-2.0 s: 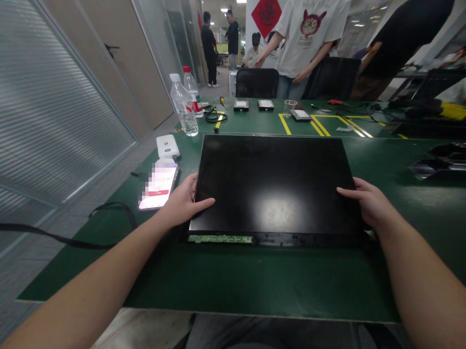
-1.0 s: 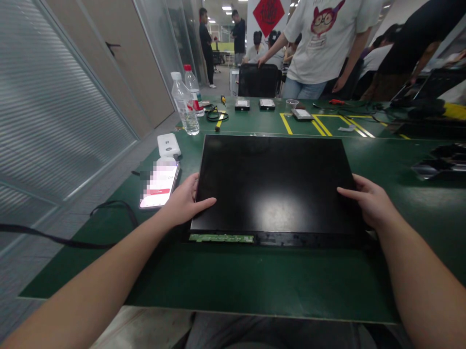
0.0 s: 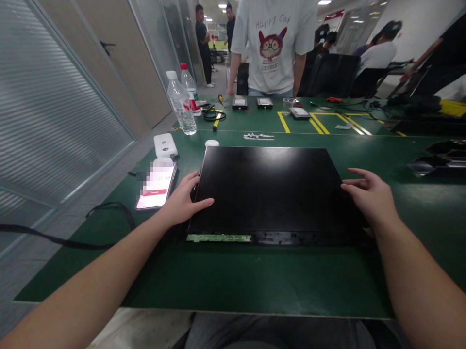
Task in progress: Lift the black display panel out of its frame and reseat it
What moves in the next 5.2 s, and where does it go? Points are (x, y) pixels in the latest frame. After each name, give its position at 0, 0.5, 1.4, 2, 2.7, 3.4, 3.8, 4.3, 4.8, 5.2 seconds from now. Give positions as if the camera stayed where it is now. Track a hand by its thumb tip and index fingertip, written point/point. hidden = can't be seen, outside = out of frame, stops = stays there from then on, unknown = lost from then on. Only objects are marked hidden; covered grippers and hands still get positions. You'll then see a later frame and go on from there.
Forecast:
left hand: (214, 199)/(207, 179) (214, 200)/(208, 181) (215, 200)/(207, 186) (214, 201)/(207, 184) (214, 201)/(207, 180) (204, 191)/(201, 184) (200, 192)/(201, 180) (205, 227)/(217, 206) (202, 228)/(216, 211) (202, 228)/(215, 213)
right hand: (339, 184)/(345, 171) (340, 185)/(343, 175) (335, 188)/(335, 183) (334, 189)/(332, 185) (337, 188)/(333, 186) (340, 190)/(336, 187) (342, 194)/(334, 188) stops

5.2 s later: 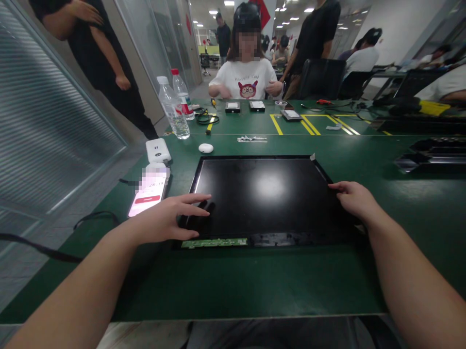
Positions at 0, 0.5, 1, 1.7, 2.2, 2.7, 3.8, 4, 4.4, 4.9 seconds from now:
left hand: (198, 233)/(211, 217) (202, 224)/(209, 202) (193, 197)/(198, 190) (191, 197)/(199, 190) (192, 198)/(199, 191) (191, 197)/(193, 183) (192, 190)/(191, 178) (191, 189)/(190, 176) (196, 190)/(182, 174) (197, 188)/(202, 181)

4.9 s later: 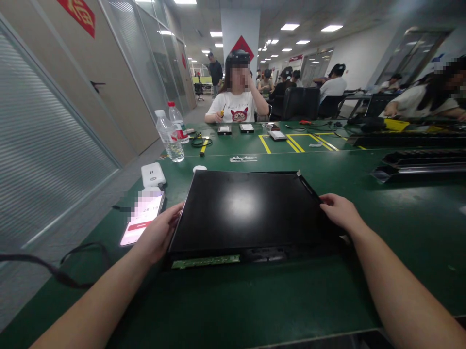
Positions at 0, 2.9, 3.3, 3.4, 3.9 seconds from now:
black display panel: (251, 207) hidden hidden (345, 178) (343, 179)
left hand: (191, 210)/(196, 202) (187, 228)/(202, 214) (187, 230)/(202, 221) stops

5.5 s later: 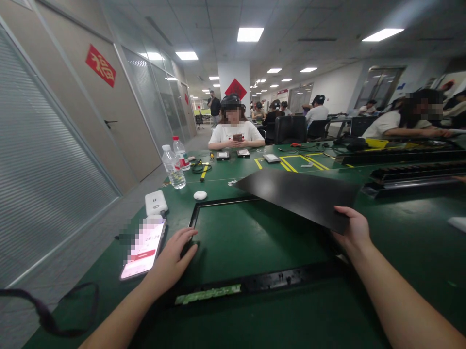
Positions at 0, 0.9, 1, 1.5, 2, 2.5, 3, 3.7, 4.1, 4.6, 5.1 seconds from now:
black display panel: (306, 194) (256, 220) (250, 221) (241, 223) (242, 224) (243, 226) (247, 226) (250, 227) stops
left hand: (196, 244)/(200, 233) (176, 233)/(184, 217) (172, 232)/(179, 216) (171, 231)/(178, 216) (176, 233)/(184, 217) (179, 233)/(185, 218) (186, 237)/(191, 221) (189, 238)/(192, 221) (192, 241)/(194, 224) stops
right hand: (332, 208)/(335, 204) (322, 216)/(315, 207) (314, 220)/(305, 211) (314, 219)/(310, 210) (316, 220)/(312, 210) (317, 221)/(311, 214) (320, 219)/(316, 215) (321, 219)/(316, 217) stops

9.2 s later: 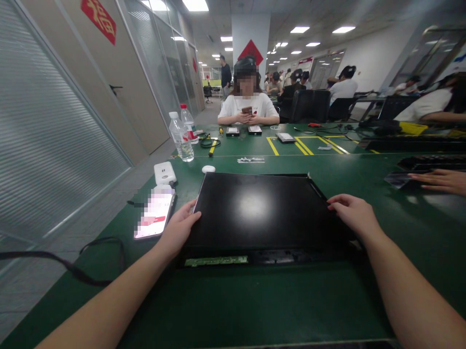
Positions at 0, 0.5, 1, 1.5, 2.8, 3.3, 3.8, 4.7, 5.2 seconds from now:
left hand: (204, 213)/(205, 198) (202, 213)/(204, 198) (201, 213)/(202, 198) (203, 213)/(205, 199) (203, 219)/(203, 208) (205, 220)/(204, 210) (205, 222)/(204, 211) (207, 252)/(220, 231) (205, 251)/(221, 239)

